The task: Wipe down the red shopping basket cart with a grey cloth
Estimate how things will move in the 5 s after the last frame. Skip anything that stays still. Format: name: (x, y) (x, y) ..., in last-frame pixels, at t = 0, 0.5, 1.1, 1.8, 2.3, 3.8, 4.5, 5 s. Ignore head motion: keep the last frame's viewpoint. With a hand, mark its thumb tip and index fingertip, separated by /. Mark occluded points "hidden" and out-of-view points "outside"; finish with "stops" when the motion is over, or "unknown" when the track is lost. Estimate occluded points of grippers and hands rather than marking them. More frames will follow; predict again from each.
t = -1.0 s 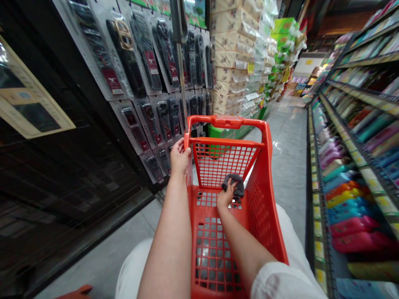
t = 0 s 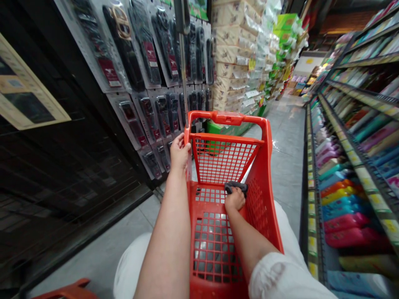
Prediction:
grey cloth: (236, 189) (211, 187) (202, 179) (184, 141) (184, 138) (197, 172) (188, 155) (193, 147)
red shopping basket cart: (228, 201) (227, 202) (227, 200) (227, 200) hidden (222, 207) (222, 198) (222, 195)
left hand: (190, 146)/(185, 134) (190, 146)/(184, 135) (189, 146)/(183, 135) (171, 139)/(181, 136) unknown
right hand: (233, 193)/(229, 188) (211, 192)/(205, 189) (204, 170)/(203, 168) (183, 151)/(185, 143) (181, 149)/(185, 137) (191, 167)/(186, 163) (186, 167)/(186, 154) (186, 150)/(186, 144)

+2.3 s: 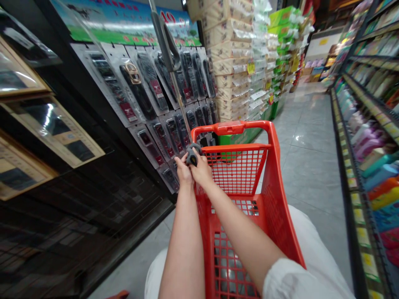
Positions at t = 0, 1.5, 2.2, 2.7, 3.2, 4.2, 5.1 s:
grey cloth: (193, 154) (208, 185) (198, 168) (201, 160) (203, 177) (231, 200) (233, 202)
red shopping basket cart: hidden (237, 219) (235, 209) (234, 206) (235, 207) (235, 213) (234, 212)
right hand: (190, 164)/(193, 152) (201, 181)/(196, 177) (197, 180)/(196, 168) (195, 164)/(195, 158) (201, 185)/(200, 176) (230, 209)/(228, 203) (224, 208)/(224, 199)

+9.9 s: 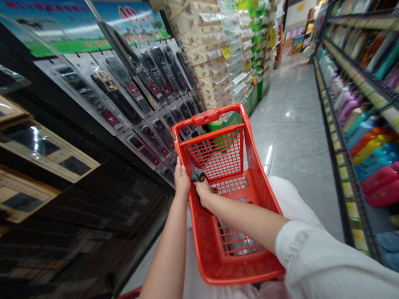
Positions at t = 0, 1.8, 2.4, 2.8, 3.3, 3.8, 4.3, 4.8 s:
grey cloth: (198, 177) hidden (199, 201) (204, 244) (208, 274) (208, 200) (223, 250) (223, 265)
left hand: (184, 163)/(179, 155) (185, 162)/(181, 154) (186, 162)/(182, 154) (187, 163)/(184, 154) (189, 164)/(185, 155) (193, 165)/(186, 154) stops

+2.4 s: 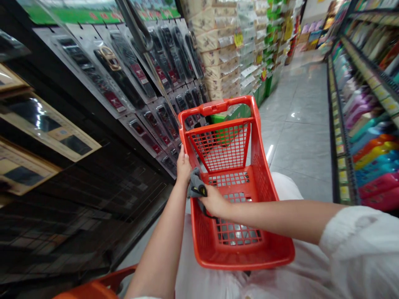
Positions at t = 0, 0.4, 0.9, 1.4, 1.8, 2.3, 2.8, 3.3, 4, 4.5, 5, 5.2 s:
grey cloth: (198, 190) (201, 231) (202, 259) (206, 191) (217, 239) (216, 252) (241, 255) (257, 249) (232, 225) (244, 232) (257, 241) (251, 247)
left hand: (187, 151)/(184, 143) (189, 152)/(185, 143) (190, 153)/(187, 144) (194, 154)/(188, 144) stops
right hand: (198, 198)/(188, 192) (216, 242)/(188, 241) (224, 257)/(207, 273) (210, 198)/(208, 196) (222, 258)/(216, 257) (219, 262)/(214, 263) (235, 265)/(232, 264) (260, 244)/(258, 248) (244, 231)/(239, 233) unknown

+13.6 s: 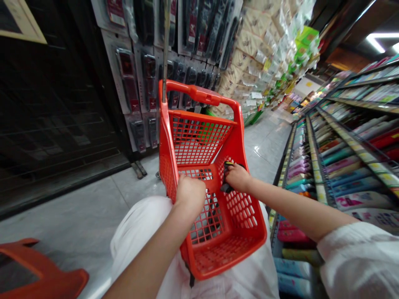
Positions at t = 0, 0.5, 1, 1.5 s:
grey cloth: (228, 177) (219, 160) (216, 166) hidden
right hand: (229, 182)/(229, 184) (217, 167)/(215, 161) (212, 175)/(211, 174) unknown

